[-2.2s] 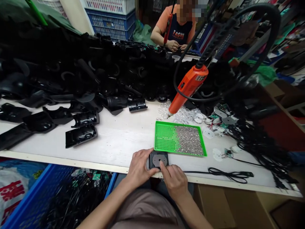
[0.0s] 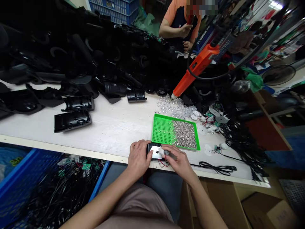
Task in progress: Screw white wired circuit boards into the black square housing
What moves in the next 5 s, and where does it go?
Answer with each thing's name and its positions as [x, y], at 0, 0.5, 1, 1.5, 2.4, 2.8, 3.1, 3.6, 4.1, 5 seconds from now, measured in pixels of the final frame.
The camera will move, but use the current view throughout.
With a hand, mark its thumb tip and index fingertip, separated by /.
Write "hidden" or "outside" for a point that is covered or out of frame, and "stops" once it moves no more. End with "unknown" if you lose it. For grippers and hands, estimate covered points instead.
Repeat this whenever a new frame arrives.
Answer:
orange electric screwdriver: [194, 70] [194, 70] [194, 70] [233, 119] [183, 115] [181, 119] [227, 123] [200, 139] [195, 146] [181, 117]
left hand: [151, 150]/[151, 142] [148, 149]/[152, 141] [159, 153]/[158, 144] [158, 151]/[160, 144] [156, 153]/[159, 144] [158, 151]/[158, 145] [157, 151]/[158, 145] [157, 151]/[158, 145] [157, 152]/[158, 145] [156, 154]/[149, 141]
right hand: [165, 154]/[161, 148] [159, 153]/[149, 147] [172, 120]/[199, 95] [199, 118]/[222, 104] [174, 116]/[165, 116] [169, 116]/[164, 110] [211, 124]/[192, 106] [190, 142]/[177, 130] [177, 146]/[168, 136] [166, 116]/[163, 110]

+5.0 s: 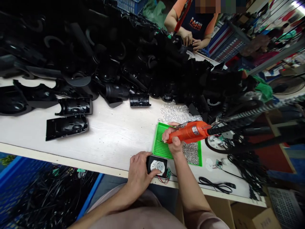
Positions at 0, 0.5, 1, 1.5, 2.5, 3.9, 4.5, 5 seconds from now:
orange electric screwdriver: [188, 133] [205, 170] [204, 170] [216, 179] [226, 190] [224, 161] [187, 132] [231, 175]
left hand: [157, 168]/[151, 155] [158, 169]/[152, 155] [158, 170]/[153, 155] [151, 171]/[154, 168] [153, 174]/[152, 172] [148, 176]/[154, 174] stops
right hand: [175, 136]/[170, 126] [199, 189]/[176, 153] [193, 187]/[174, 153] [213, 203]/[178, 153] [224, 214]/[183, 167] [203, 169]/[187, 138] [177, 139]/[169, 127] [225, 188]/[191, 144]

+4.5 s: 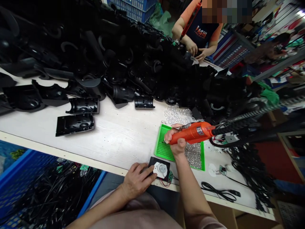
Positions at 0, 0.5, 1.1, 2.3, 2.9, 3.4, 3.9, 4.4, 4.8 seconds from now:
orange electric screwdriver: [191, 134] [234, 171] [201, 179] [201, 134] [191, 132] [230, 190] [215, 185] [214, 193] [251, 152]
left hand: [152, 177]/[156, 175] [151, 177]/[156, 175] [152, 178]/[156, 175] [152, 175]/[158, 172] [153, 175]/[158, 172] [154, 176]/[159, 173] [153, 176]/[159, 173] [151, 175]/[158, 173] [153, 175]/[154, 160]
right hand: [181, 140]/[172, 128] [228, 187]/[194, 144] [186, 198]/[172, 160] [192, 142]/[181, 124] [185, 138]/[175, 124] [225, 208]/[202, 163] [200, 194]/[188, 165] [192, 194]/[178, 177] [190, 176]/[187, 163]

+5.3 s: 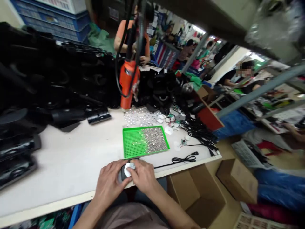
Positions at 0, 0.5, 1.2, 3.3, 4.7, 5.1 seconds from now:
white wired circuit board with power cord: [130, 169] [165, 160] [120, 194] hidden hidden hidden
black square housing: [126, 171] [133, 171] [133, 166] stops
left hand: [128, 175]/[127, 163] [133, 177]/[131, 162] [119, 212]/[128, 200] [104, 193]/[109, 186] unknown
right hand: [129, 169]/[130, 166] [164, 156]/[159, 153] [188, 179]/[182, 173] [159, 135]/[157, 137] [202, 150]/[197, 146] [197, 145]/[193, 144]

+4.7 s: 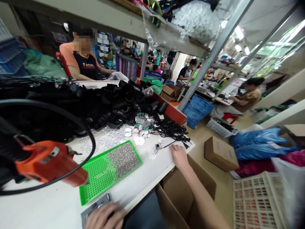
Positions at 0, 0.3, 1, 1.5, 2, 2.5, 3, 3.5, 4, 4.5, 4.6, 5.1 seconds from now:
white wired circuit board with power cord: [151, 154] [151, 154] [160, 144] [149, 142] [145, 134] [154, 143] [156, 157] [151, 168] [109, 223] [104, 215] stops
black square housing: [95, 210] [95, 210] [95, 210] [95, 210] [95, 210] [95, 210] [95, 210] [95, 210] [95, 210] [98, 220] stops
right hand: [173, 150]/[169, 148] [170, 146]/[167, 146] [186, 134]/[181, 133] [198, 134]/[195, 129] [161, 158]/[155, 142] [167, 173]/[162, 176] [164, 159]/[160, 165] [155, 181]/[151, 165] outside [105, 227]/[97, 226] [105, 228]/[98, 227] outside/[96, 228]

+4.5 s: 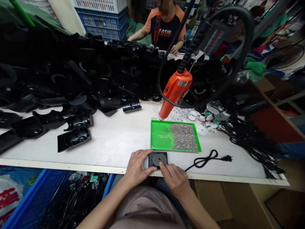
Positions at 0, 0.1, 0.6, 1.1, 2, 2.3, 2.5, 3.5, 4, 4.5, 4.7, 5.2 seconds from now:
orange electric screwdriver: [174, 94] [174, 94] [174, 94] [174, 94] [174, 94] [174, 94] [174, 94] [174, 94] [174, 94] [174, 94] [174, 94] [184, 106]
left hand: [154, 167]/[153, 151] [154, 167]/[153, 152] [153, 168]/[153, 152] [152, 159]/[152, 151] [154, 158]/[153, 150] [154, 159]/[153, 151] [154, 158]/[153, 150] [154, 159]/[153, 151] [154, 159]/[154, 152] [150, 157]/[153, 150] [149, 158]/[151, 150] [159, 163]/[160, 153]
right hand: [163, 168]/[160, 163] [163, 168]/[160, 164] [163, 170]/[158, 164] [165, 171]/[159, 163] [152, 183]/[152, 179] [139, 201]/[137, 194] [152, 200]/[143, 200] [163, 187]/[159, 179] [167, 162]/[159, 157] [159, 161]/[153, 158] [164, 164]/[154, 155] [163, 122]/[177, 103]

